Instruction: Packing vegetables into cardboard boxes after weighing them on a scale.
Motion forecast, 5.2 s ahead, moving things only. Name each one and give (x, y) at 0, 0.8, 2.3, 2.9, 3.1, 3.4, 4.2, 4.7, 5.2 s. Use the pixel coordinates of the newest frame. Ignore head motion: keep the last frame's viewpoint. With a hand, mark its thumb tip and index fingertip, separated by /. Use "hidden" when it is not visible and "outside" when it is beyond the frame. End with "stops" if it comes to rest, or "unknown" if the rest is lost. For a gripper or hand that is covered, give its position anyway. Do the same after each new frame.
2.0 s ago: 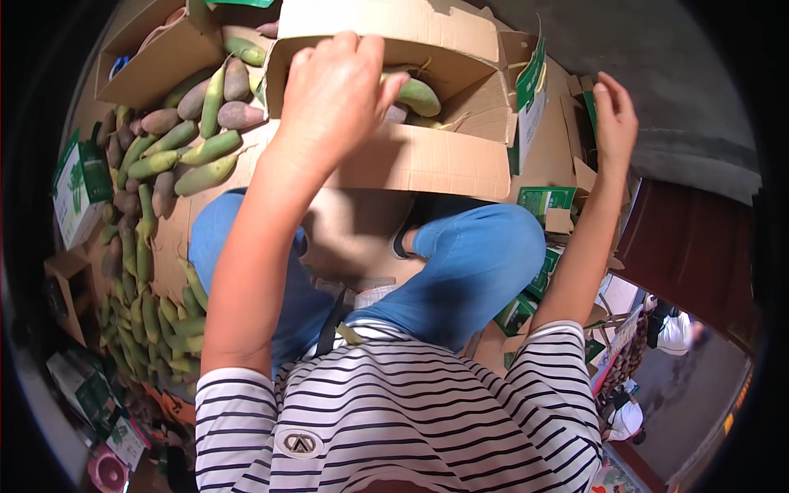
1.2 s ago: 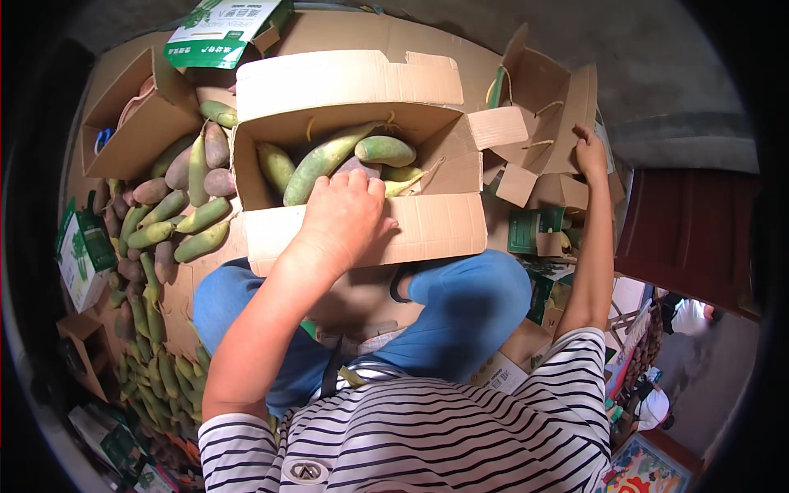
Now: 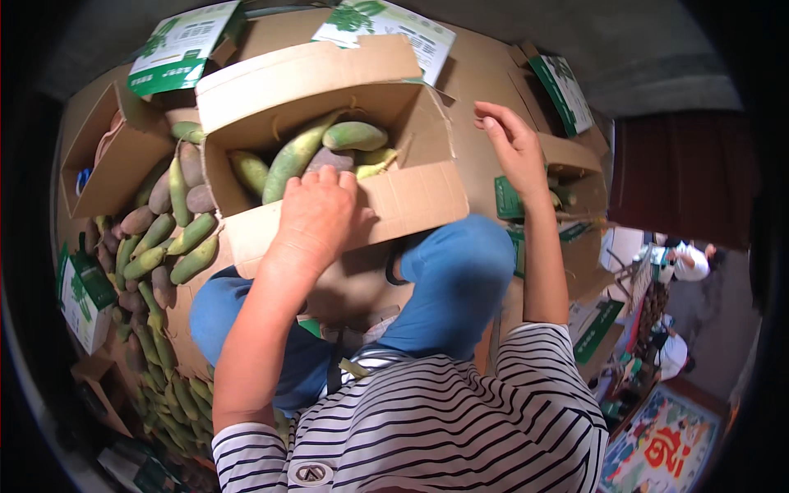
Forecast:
large open carton of green and purple radishes: (330, 154) (329, 154) (328, 150) (330, 150) (333, 151) (324, 151) (317, 145) (324, 155) (325, 161)
green and white radish carton: hidden hidden (682, 403) (590, 304) (551, 296) (577, 225) (408, 21) stops
left hand: (362, 215)/(339, 188) (362, 238)/(371, 166) (361, 230)/(371, 167) (357, 231)/(366, 164) (365, 230)/(374, 163) (367, 227)/(372, 165) (379, 202)/(380, 163) (364, 222)/(369, 160) (362, 214)/(372, 168)
right hand: (485, 122)/(475, 110) (401, 215)/(393, 197) (475, 230)/(478, 206) (657, 313)/(677, 310) (600, 291)/(603, 284) (652, 215)/(653, 209) (456, 89)/(449, 76) (420, 232)/(417, 216) (411, 234)/(411, 222)

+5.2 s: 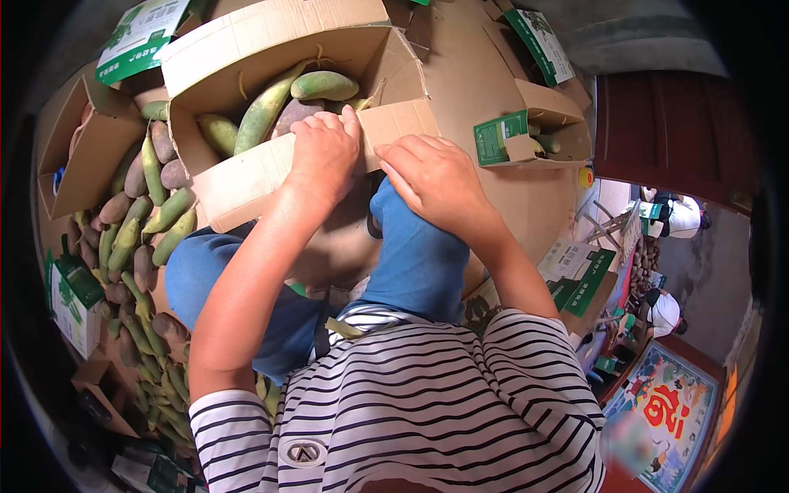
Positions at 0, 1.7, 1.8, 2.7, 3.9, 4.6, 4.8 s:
large open carton of green and purple radishes: (296, 108) (330, 89) (326, 88) (290, 95) (301, 105) (298, 109) (310, 106)
green and white radish carton: (577, 277) (570, 273) (565, 270) (663, 65) hidden hidden hidden
green and white radish carton: hidden hidden hidden hidden (563, 244) (549, 254) (556, 261)
left hand: (337, 160)/(346, 113) (299, 164)/(322, 98) (296, 166)/(317, 100) (337, 174)/(338, 112) (338, 172)/(345, 104) (326, 178)/(334, 104) (329, 177)/(337, 104)
right hand: (389, 168)/(388, 157) (566, 291)/(568, 295) (568, 282)/(570, 286) (624, 86)/(625, 81) (487, 128)/(484, 117) (566, 275)/(580, 285) (562, 278)/(568, 287)

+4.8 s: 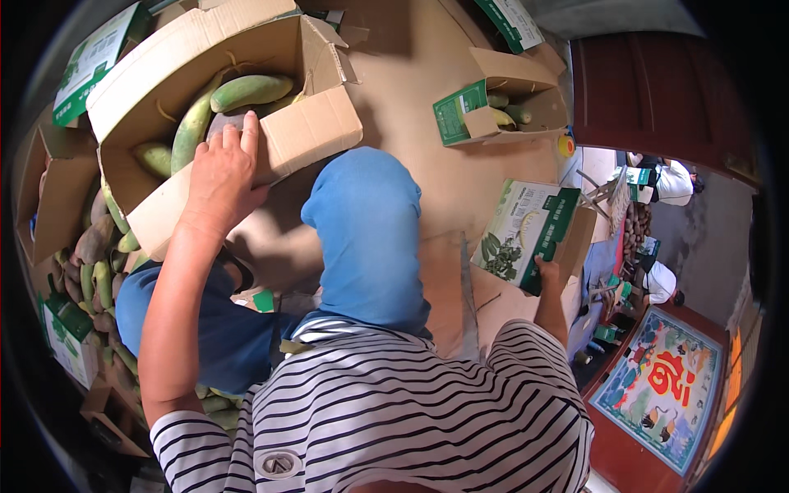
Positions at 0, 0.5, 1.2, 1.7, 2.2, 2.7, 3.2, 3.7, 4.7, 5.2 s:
large open carton of green and purple radishes: (222, 123) (220, 109) (221, 109) (224, 112) (225, 116) (220, 119) (206, 130) (136, 177) (162, 159) (148, 179)
green and white radish carton: (533, 237) (631, 140) hidden hidden hidden hidden outside stops
small open carton of green radishes: (499, 107) (499, 107) (489, 108) (491, 118) (495, 242) (484, 313) (472, 314) stops
left hand: (255, 192)/(249, 115) (252, 197)/(247, 118) (245, 199)/(237, 120) (241, 198)/(237, 120) (234, 191)/(239, 113) (236, 182)/(239, 111) (262, 191)/(251, 115) (281, 157)/(274, 113) (294, 129)/(285, 110) (289, 135)/(279, 114)
right hand: (541, 254)/(549, 263) (645, 194)/(641, 198) (517, 128)/(516, 138) (509, 151)/(507, 156) (511, 275)/(508, 285) (490, 345)/(488, 351) (486, 150)/(481, 143) (307, 79)/(306, 73) (209, 11)/outside (225, 19)/outside

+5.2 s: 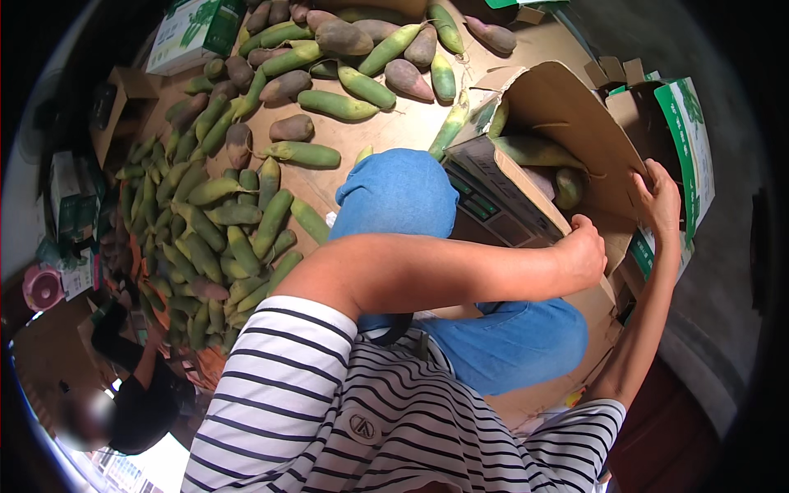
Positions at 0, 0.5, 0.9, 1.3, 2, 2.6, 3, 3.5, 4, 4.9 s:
large open carton of green and purple radishes: (542, 166) (552, 164) (564, 168) (582, 200) (576, 412) (563, 443) hidden hidden hidden hidden
green and white radish carton: (676, 154) (676, 154) (676, 154) (676, 154) (676, 154) (676, 154) (676, 154) (671, 156) (689, 185) (575, 160)
left hand: (577, 266)/(586, 250) (572, 245)/(576, 233) (574, 243)/(575, 235) (567, 225)/(570, 225) (555, 396)/(554, 395) (565, 322)/(578, 316) (551, 263)/(556, 258) (545, 275)/(549, 263) (547, 269)/(552, 253) (537, 279)/(544, 262)
right hand: (636, 173)/(649, 176) (632, 183)/(634, 174) (632, 187)/(632, 178) (626, 182)/(624, 181) (519, 421)/(509, 431) (484, 469)/(481, 470) (665, 273)/(656, 261) (693, 206)/(691, 202) (713, 241)/(712, 231) (589, 224)/(585, 197)

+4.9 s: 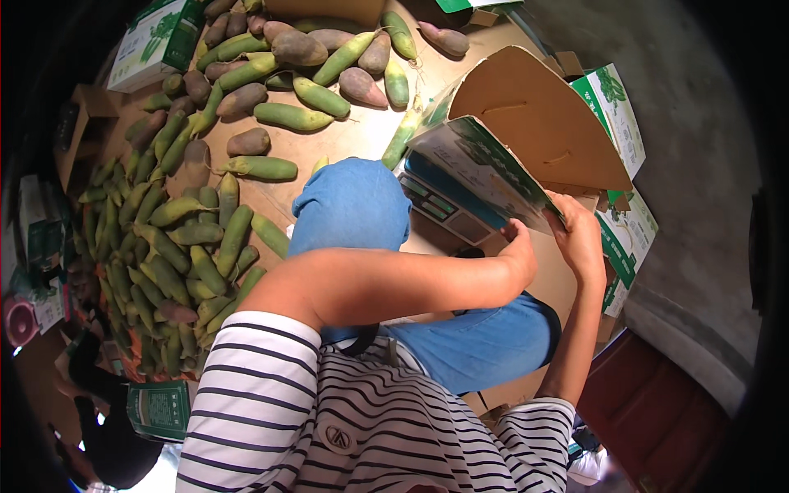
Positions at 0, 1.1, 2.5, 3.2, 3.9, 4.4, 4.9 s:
green and white radish carton: (530, 154) (488, 155) (511, 149) (537, 153) (517, 149) (502, 142) (500, 135)
green radish: hidden hidden (278, 181) (533, 158) (516, 153) stops
left hand: (501, 272)/(507, 255) (599, 329)/(597, 311) (273, 207)/(271, 185) (533, 173)/(549, 164) (342, 146)/(344, 144) (393, 170)/(387, 174) (393, 154)/(384, 159)
right hand: (548, 215)/(543, 189) (539, 227)/(523, 180) (542, 237)/(528, 183) (528, 231)/(519, 189) (541, 234)/(529, 189) (546, 237)/(531, 190) (545, 245)/(530, 192)

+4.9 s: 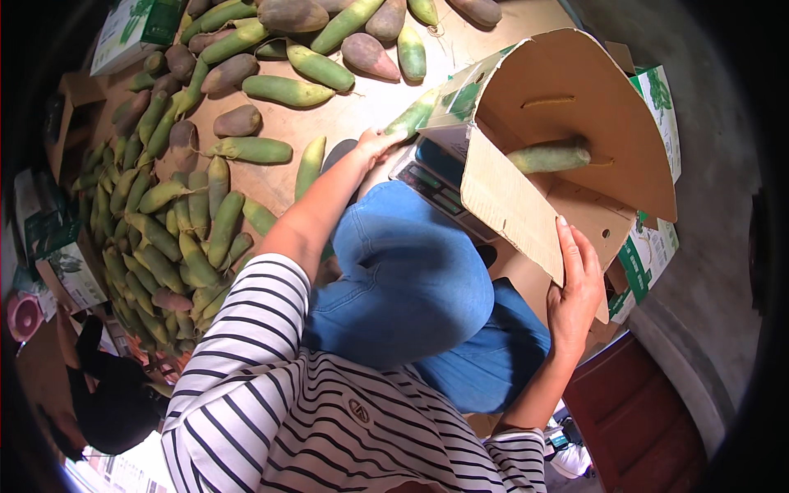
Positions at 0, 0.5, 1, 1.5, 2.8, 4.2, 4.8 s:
green and white radish carton: (549, 160) (560, 170) (579, 173) (567, 173) (574, 183) (563, 162) (554, 169)
green radish: (549, 158) (549, 158) (549, 158) (549, 158) (549, 158) (569, 160) hidden
long green radish with pale tip: (413, 117) (320, 117) (586, 180) hidden hidden hidden hidden
thick green radish: (226, 226) (226, 226) (226, 226) (226, 226) (584, 164) (518, 172) hidden
left hand: (407, 135)/(396, 137) (279, 159)/(267, 146) (531, 147)/(543, 98) (296, 230)/(291, 215) (476, 177)/(534, 105) (497, 227)/(503, 219) (509, 223)/(509, 216)
right hand: (569, 282)/(565, 223) (559, 270)/(563, 221) (555, 259)/(558, 218) (566, 270)/(569, 223) (562, 265)/(562, 217) (587, 161)/(591, 181) (589, 188)/(591, 176)

